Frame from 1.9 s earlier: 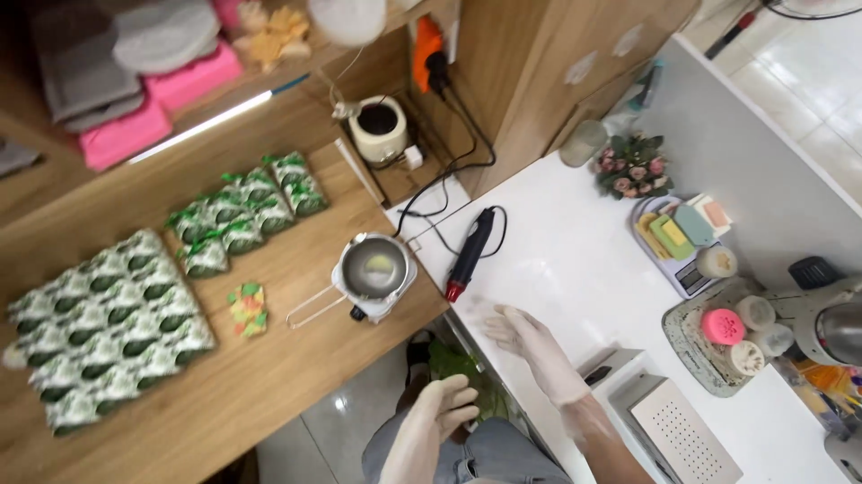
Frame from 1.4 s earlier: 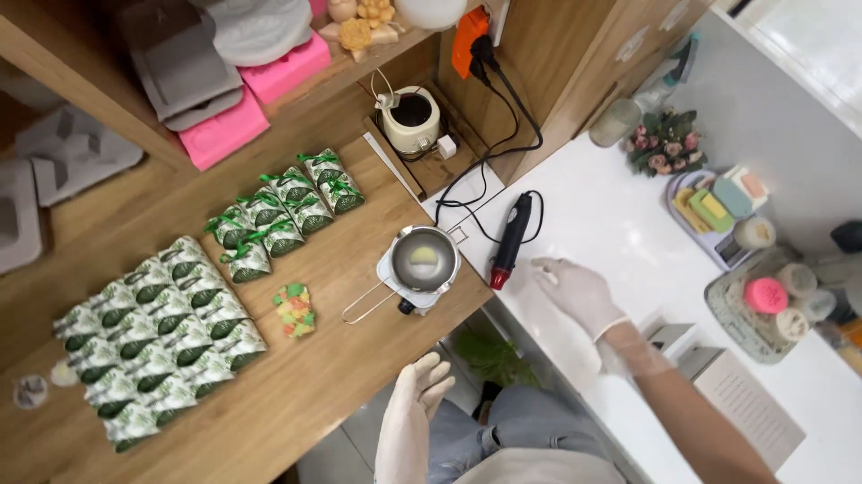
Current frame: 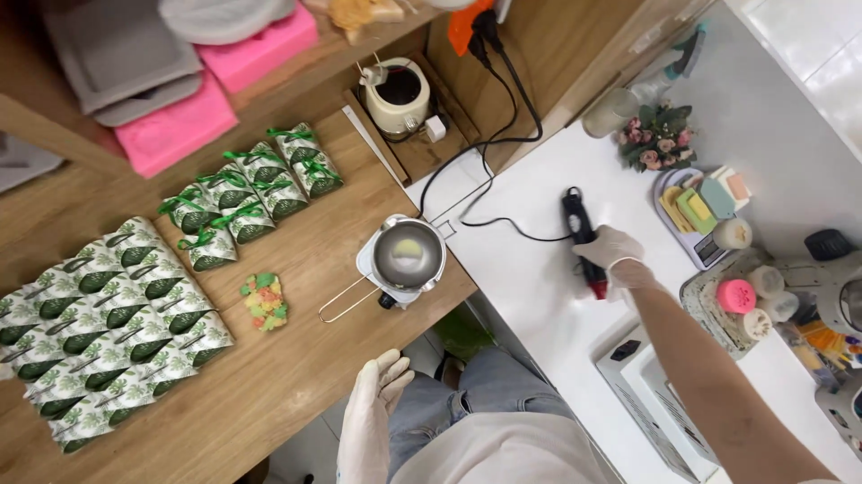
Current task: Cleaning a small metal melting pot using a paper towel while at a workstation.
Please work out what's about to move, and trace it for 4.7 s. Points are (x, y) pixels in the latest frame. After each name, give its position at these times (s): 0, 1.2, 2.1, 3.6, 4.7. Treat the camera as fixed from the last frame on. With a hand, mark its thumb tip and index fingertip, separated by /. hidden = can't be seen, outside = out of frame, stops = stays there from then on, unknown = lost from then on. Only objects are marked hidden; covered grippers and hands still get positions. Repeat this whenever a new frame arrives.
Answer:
black heat gun with red nozzle: (585, 243) (638, 252) (638, 252) (638, 252) outside
small steel melting pot with wire handle: (407, 254) (407, 254) (391, 258) (561, 261) (607, 235)
small white electric hot plate: (400, 265) (400, 265) (378, 262) (541, 269) (577, 245)
left hand: (365, 363)/(393, 355) (296, 281)/(315, 273) (343, 267)/(349, 257) (512, 273)/(508, 260) (530, 223)/(538, 233)
right hand: (577, 249)/(596, 240) (431, 305)/(421, 302) (392, 296)/(386, 296) (647, 280)/(648, 271) (858, 336)/outside

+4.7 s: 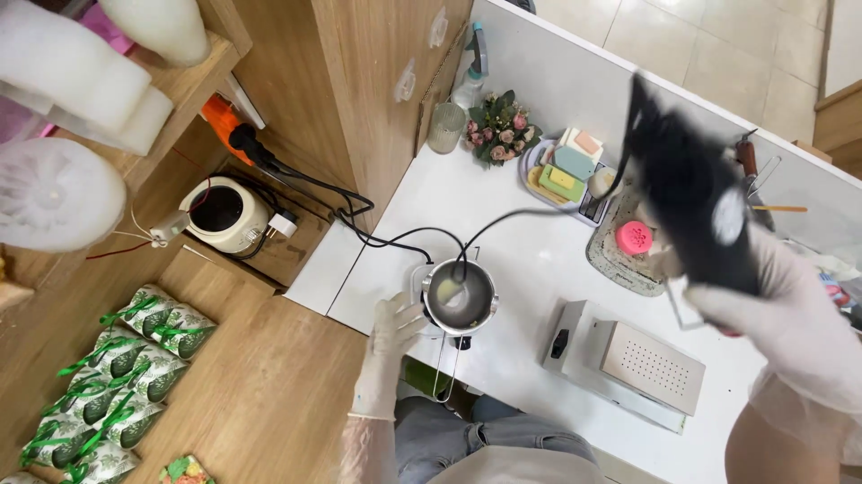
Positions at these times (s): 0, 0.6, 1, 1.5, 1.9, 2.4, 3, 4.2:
black heat gun with red nozzle: (700, 208) (527, 439) (520, 348) (512, 321) (509, 319) (527, 310) stops
small steel melting pot with wire handle: (459, 296) (459, 296) (459, 296) (459, 296) (459, 296) (459, 275) (453, 277) (484, 188)
small white electric hot plate: (448, 304) (448, 304) (448, 304) (448, 304) (448, 304) (446, 287) (443, 289) (468, 206)
left hand: (380, 308)/(406, 295) (279, 370)/(312, 352) (413, 357)/(412, 327) (400, 327)/(394, 313) (398, 314)/(393, 307) (405, 308)/(402, 299) (405, 309)/(403, 299) (411, 229)/(410, 232)
right hand: (693, 297)/(692, 267) (562, 436)/(527, 417) (532, 333)/(516, 337) (519, 302)/(505, 311) (514, 302)/(495, 302) (465, 298)/(461, 294) (466, 310)/(462, 309) (482, 238)/(476, 242)

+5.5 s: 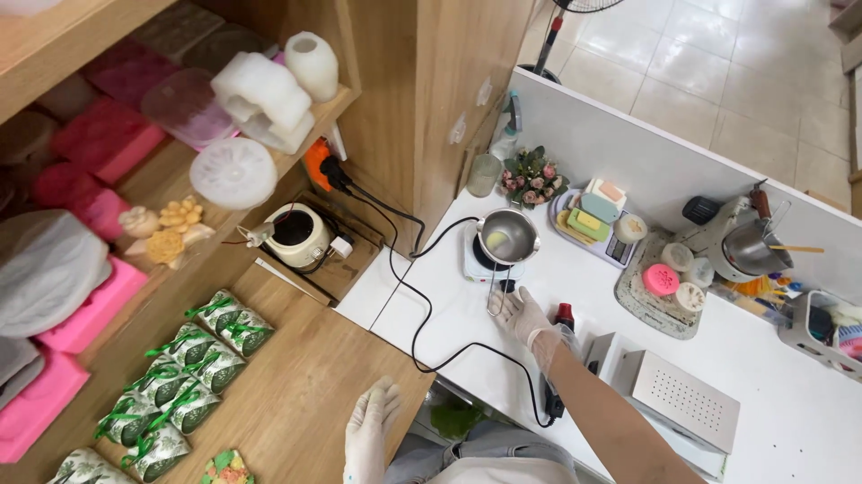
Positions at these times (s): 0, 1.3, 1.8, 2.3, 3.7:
black heat gun with red nozzle: (558, 360) (558, 360) (558, 360) (558, 360) (579, 382)
right hand: (521, 287)/(503, 291) (528, 310)/(517, 305) (583, 365)/(559, 356) (846, 478)/(806, 448) (561, 399)/(590, 387)

